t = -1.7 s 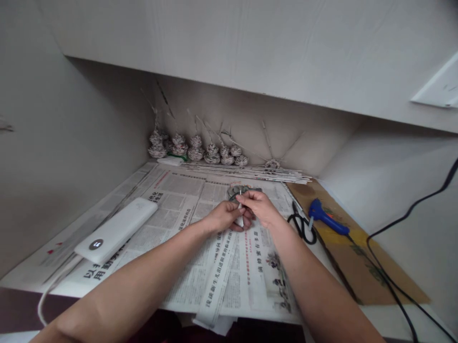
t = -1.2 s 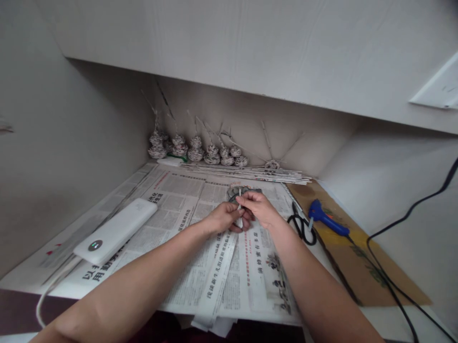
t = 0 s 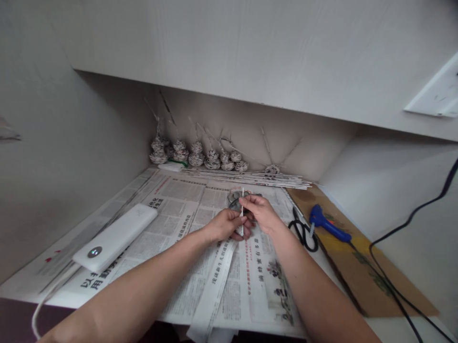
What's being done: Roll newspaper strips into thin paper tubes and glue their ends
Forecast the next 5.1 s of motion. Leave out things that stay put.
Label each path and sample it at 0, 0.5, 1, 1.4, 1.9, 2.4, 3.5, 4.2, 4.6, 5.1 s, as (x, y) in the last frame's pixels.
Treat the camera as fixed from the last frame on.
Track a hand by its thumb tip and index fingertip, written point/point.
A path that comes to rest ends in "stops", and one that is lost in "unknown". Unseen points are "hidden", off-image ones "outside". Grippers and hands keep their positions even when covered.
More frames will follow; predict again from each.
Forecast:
newspaper strip rolled into a thin tube: (226, 251) (225, 250) (224, 252) (224, 251) (226, 246) (227, 245) (228, 246) (240, 232) stops
right hand: (240, 199)/(244, 205) (242, 195)/(245, 202) (248, 192)/(243, 196) (246, 194)/(244, 200) (239, 205)/(235, 208) (237, 204)/(239, 209) (239, 203)/(244, 210) (241, 202)/(243, 208) (243, 201)/(245, 206) (241, 204)/(237, 208)

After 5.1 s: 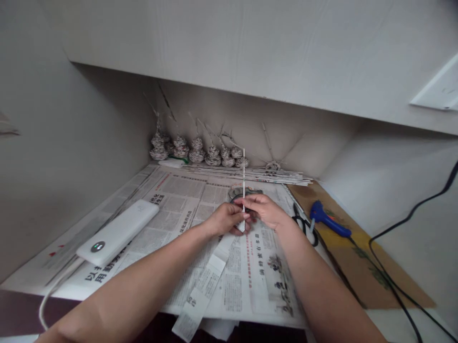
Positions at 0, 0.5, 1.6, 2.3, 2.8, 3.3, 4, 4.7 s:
right hand: (242, 200)/(238, 203) (244, 199)/(244, 195) (242, 197)/(237, 202) (241, 197)/(242, 203) (240, 198)/(241, 202) (241, 200)/(239, 203) (243, 198)/(243, 201) (244, 199)/(239, 202)

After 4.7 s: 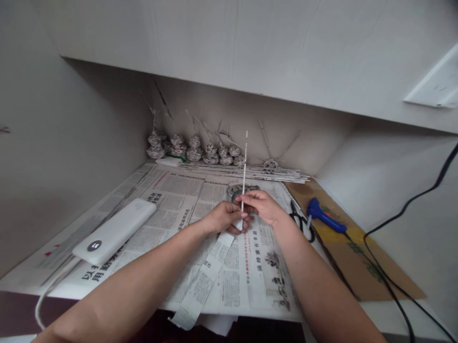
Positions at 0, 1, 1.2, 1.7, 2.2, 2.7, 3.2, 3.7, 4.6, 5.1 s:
newspaper strip rolled into a thin tube: (240, 224) (240, 223) (241, 224) (241, 224) (242, 226) (242, 226) (242, 225) (242, 224) (245, 210) (244, 207)
right hand: (242, 197)/(237, 199) (242, 194)/(237, 199) (243, 193)/(243, 198) (244, 194)/(242, 197) (246, 192)/(244, 196) (246, 194)/(245, 196) (246, 194)/(243, 197) (246, 196)/(243, 192) (253, 195)/(249, 180) (251, 186)/(245, 186)

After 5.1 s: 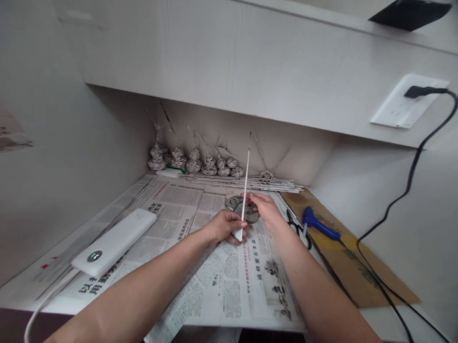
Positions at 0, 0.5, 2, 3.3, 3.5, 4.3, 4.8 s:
newspaper strip rolled into a thin tube: (243, 214) (246, 220) (248, 222) (250, 220) (252, 207) (257, 200) (256, 195)
left hand: (250, 223)/(250, 227) (252, 230)/(250, 235) (254, 233)/(252, 237) (256, 235)/(255, 238) stops
right hand: (248, 194)/(243, 194) (248, 212)/(240, 212) (250, 210)/(242, 208) (250, 210)/(249, 213) stops

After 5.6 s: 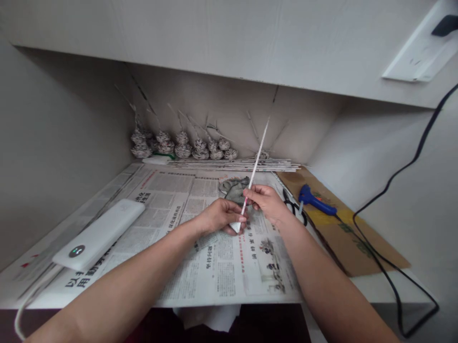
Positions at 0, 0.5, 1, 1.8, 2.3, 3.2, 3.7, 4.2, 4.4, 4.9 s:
newspaper strip rolled into a thin tube: (255, 169) (254, 166) (255, 166) (261, 165) (264, 165) (266, 161) (281, 166) (291, 186) (287, 192) (245, 174)
left hand: (249, 220)/(248, 220) (249, 220)/(247, 220) (250, 221)/(249, 220) (248, 220)/(248, 219) (248, 221)/(248, 219) (244, 215)/(244, 213) (231, 203)/(231, 196) (203, 176)/(201, 175) (197, 172)/(197, 171) (163, 162)/(163, 164)
right hand: (245, 190)/(244, 196) (245, 191)/(241, 195) (246, 189)/(245, 194) (248, 189)/(244, 191) (249, 189)/(248, 193) (252, 186)/(247, 187) (253, 181)/(256, 186) (247, 184)/(243, 180) (242, 188)/(238, 183) (226, 203)/(224, 207)

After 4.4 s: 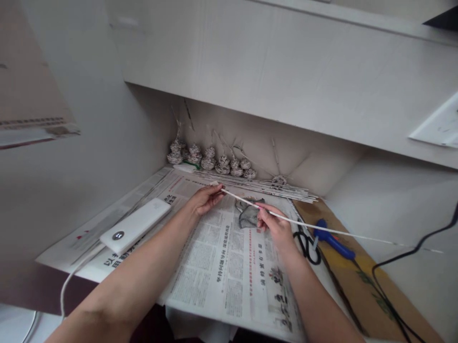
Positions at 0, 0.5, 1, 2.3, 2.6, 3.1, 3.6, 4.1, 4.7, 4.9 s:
newspaper strip rolled into a thin tube: (304, 224) (263, 197) (276, 233) (254, 270) (251, 272) (254, 267) (251, 274) (250, 257) (248, 244) (260, 283)
left hand: (221, 187)/(221, 186) (194, 173)/(194, 174) (202, 176)/(204, 177) (218, 184)/(218, 185) (217, 183)/(218, 185) (221, 187)/(222, 189) (227, 191)/(228, 192) stops
right hand: (261, 211)/(257, 205) (244, 221)/(240, 225) (287, 245)/(286, 233) (258, 287)/(256, 291) (254, 274)/(245, 289) (245, 258)/(239, 261) (238, 237)/(234, 248) (240, 250)/(242, 259) (244, 246)/(247, 253) (246, 240)/(243, 253)

